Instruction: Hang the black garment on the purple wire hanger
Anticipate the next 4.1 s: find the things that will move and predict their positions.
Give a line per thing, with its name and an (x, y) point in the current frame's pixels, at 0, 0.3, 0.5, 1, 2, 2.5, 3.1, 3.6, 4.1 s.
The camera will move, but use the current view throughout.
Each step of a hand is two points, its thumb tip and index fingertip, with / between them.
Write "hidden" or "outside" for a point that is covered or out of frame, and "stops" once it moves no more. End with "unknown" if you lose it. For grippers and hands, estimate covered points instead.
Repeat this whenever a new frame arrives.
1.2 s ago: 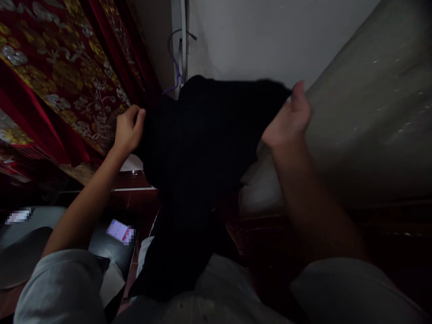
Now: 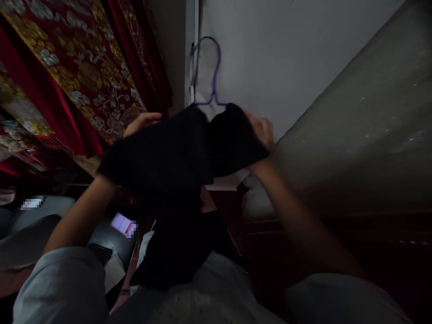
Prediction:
black garment: (181, 180) (184, 155) (185, 160) (189, 157) (191, 156) (190, 156) (195, 154) (191, 164) (189, 171)
purple wire hanger: (213, 106) (215, 65) (197, 88) (203, 88) stops
left hand: (145, 115)/(161, 117) (162, 149)/(159, 142) (167, 156)/(164, 152) (189, 175)/(192, 175) (192, 183)/(198, 175) (191, 182)/(195, 182) (202, 170)/(203, 168) (187, 89)/(186, 95) (164, 160)/(166, 163)
right hand: (238, 134)/(240, 113) (230, 107)/(243, 77) (227, 123)/(235, 93) (199, 171)/(198, 175) (193, 179)/(195, 181) (192, 181)/(191, 188) (202, 97)/(194, 113) (196, 128)/(196, 138) (197, 173)/(198, 182)

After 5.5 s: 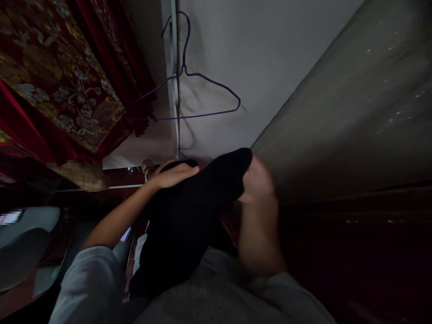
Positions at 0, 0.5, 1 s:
black garment: (186, 216) (176, 185) (176, 183)
purple wire hanger: (184, 92) (184, 92) (195, 88)
left hand: (203, 170)/(192, 180) (145, 163)/(143, 161) (135, 142)/(132, 144)

